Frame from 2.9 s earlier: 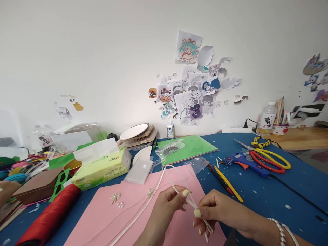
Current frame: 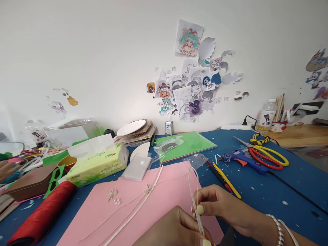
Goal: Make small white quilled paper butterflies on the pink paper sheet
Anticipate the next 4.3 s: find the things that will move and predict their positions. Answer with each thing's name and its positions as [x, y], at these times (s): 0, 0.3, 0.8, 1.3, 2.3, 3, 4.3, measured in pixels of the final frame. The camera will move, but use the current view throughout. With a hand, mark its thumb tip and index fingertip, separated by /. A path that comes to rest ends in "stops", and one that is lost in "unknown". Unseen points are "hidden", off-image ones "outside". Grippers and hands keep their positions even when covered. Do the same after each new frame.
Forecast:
folded white paper strip: [198, 215] [199, 215] [200, 213] [202, 208] [204, 212] [204, 213] [188, 165]
left hand: [210, 242]/outside [212, 241]/[217, 244] [209, 221]/[213, 229] [210, 229]/[216, 240] [210, 241]/outside [209, 229]/[214, 245] [173, 178]/[175, 180]
right hand: [197, 212]/[198, 215] [197, 209]/[200, 210] [197, 203]/[199, 205] [198, 200]/[199, 201] [203, 180]/[202, 186] [205, 173]/[204, 178] [215, 150]/[211, 152]

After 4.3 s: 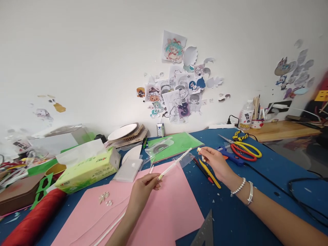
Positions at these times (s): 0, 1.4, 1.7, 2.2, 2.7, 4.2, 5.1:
folded white paper strip: [175, 163] [185, 161] [182, 158] [176, 159] [172, 166] [167, 167] [191, 200]

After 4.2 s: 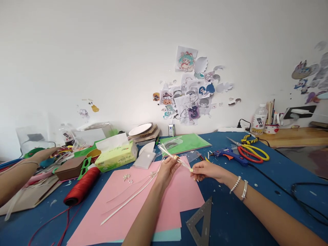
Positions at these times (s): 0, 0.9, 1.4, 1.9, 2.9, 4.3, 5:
folded white paper strip: [176, 158] [195, 185] [198, 159] [195, 166] [190, 182] [186, 172] [183, 170]
left hand: [177, 156]/[179, 154] [196, 174]/[199, 178] [186, 164]/[189, 165] [177, 156]/[178, 160] [196, 172]/[197, 174] [189, 162]/[194, 160] [186, 161]/[190, 163]
right hand: [189, 170]/[187, 171] [191, 161]/[188, 159] [203, 148]/[200, 146] unknown

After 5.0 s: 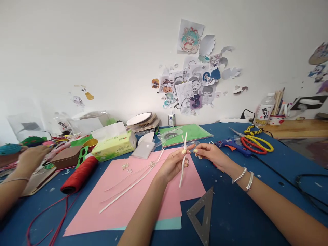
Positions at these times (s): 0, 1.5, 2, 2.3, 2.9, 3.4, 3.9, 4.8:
folded white paper strip: [183, 161] [177, 158] [180, 158] [182, 161] [171, 154] [175, 161] [158, 150] [155, 160]
long white paper strip: [135, 182] hidden [144, 183] [146, 186] [139, 178] [139, 187] [151, 181] [151, 181]
long thin white paper strip: [129, 176] hidden [141, 181] [144, 182] [136, 183] [135, 181] [140, 185] [140, 185]
small pearl bead butterfly: [153, 164] hidden hidden hidden hidden hidden hidden [162, 159]
left hand: [187, 152]/[192, 153] [178, 148]/[181, 146] [183, 150]/[186, 150] [184, 152]/[188, 151] [171, 145]/[174, 143] [178, 154]/[181, 154] [156, 140]/[162, 139] [162, 160]/[162, 160]

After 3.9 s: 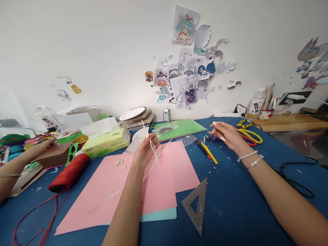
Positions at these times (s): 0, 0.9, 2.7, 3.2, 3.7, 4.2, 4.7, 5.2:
folded white paper strip: [152, 145] [149, 154] [112, 158] [110, 161] [121, 158] [133, 161] [181, 167] [175, 163]
small pearl bead butterfly: hidden [157, 154] hidden hidden hidden hidden [127, 157] [127, 157]
left hand: [151, 135]/[156, 134] [157, 155]/[157, 154] [123, 159]/[117, 159] [121, 159]/[113, 166] [132, 157]/[128, 162] [139, 163]/[137, 163] [175, 167]/[175, 183] [176, 164]/[177, 173]
right hand: [213, 124]/[209, 124] [201, 137]/[198, 136] unknown

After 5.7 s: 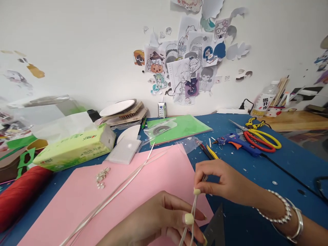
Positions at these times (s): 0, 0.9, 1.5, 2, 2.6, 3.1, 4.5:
folded white paper strip: [192, 220] [178, 205] [164, 201] [158, 195] [151, 177] [156, 185] [171, 187]
yellow utility knife: [214, 154] [214, 154] [214, 154] [214, 154] [214, 154] [214, 154] [219, 138]
left hand: [195, 220]/[204, 223] [186, 189]/[181, 196] [198, 206]/[170, 195] [190, 196]/[164, 198] [171, 176]/[156, 186] [171, 181]/[156, 192] [172, 189]/[180, 182]
right hand: [195, 188]/[200, 192] [208, 150]/[205, 142] [223, 156]/[192, 162] [235, 141]/[202, 145] [235, 124]/[226, 131] [217, 153]/[216, 150] [216, 146]/[214, 144]

